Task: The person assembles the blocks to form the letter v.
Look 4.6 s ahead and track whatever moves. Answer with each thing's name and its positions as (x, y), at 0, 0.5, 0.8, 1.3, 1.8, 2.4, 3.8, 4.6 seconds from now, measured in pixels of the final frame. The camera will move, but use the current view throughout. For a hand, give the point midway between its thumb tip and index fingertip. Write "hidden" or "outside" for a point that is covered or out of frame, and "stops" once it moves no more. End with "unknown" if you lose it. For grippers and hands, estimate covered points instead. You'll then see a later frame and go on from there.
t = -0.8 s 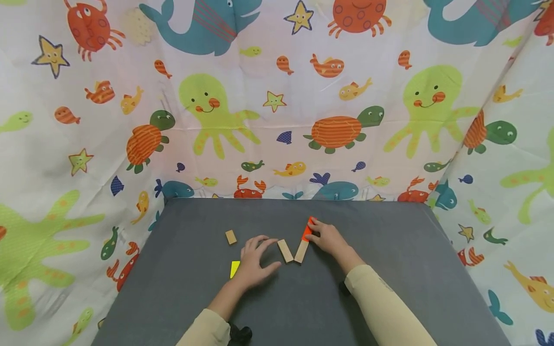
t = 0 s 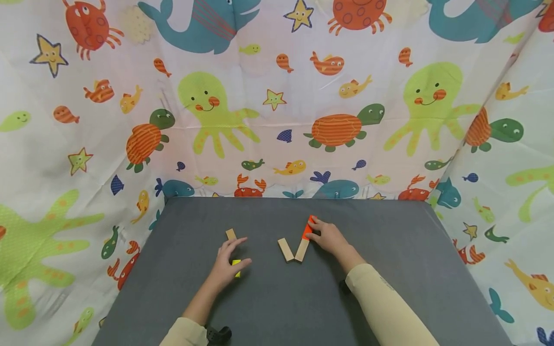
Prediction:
yellow block: (236, 266) (236, 266) (235, 269) (237, 267) (240, 260) (247, 252) (260, 237) (270, 235)
left hand: (251, 248) (243, 260) (243, 268) (243, 266) (247, 258) (253, 250) (266, 236) (275, 234)

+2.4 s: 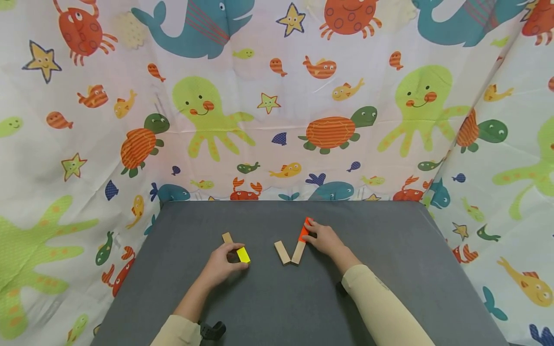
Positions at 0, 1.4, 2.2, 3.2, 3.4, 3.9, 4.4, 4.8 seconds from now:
yellow block: (243, 255) (256, 240) (266, 237) (271, 234) stops
left hand: (249, 253) (262, 239) (271, 236) (276, 233) stops

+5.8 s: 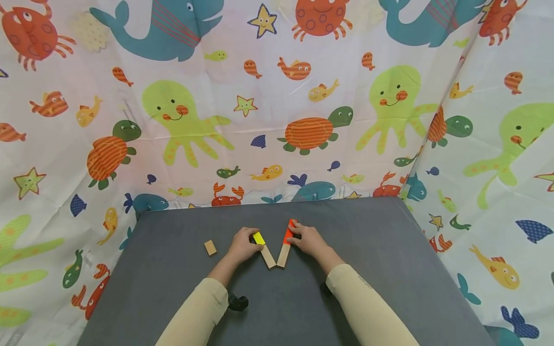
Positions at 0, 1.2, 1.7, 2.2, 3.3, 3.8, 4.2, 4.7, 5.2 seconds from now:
left hand: (264, 237) (262, 236) (256, 234) (245, 231) (218, 231) (212, 239) (214, 244) (216, 245) (216, 238)

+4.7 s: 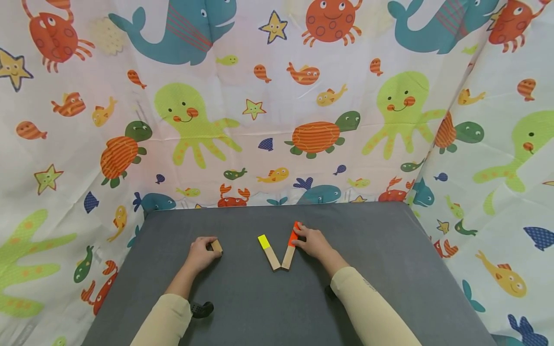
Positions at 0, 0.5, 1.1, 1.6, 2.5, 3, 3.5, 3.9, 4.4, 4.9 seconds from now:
short plain wooden block: (216, 247) (217, 240) (223, 236) (229, 233) (244, 227) (251, 226) (256, 227) stops
left hand: (222, 245) (222, 238) (228, 233) (235, 232) (249, 226) (256, 225) (260, 226) stops

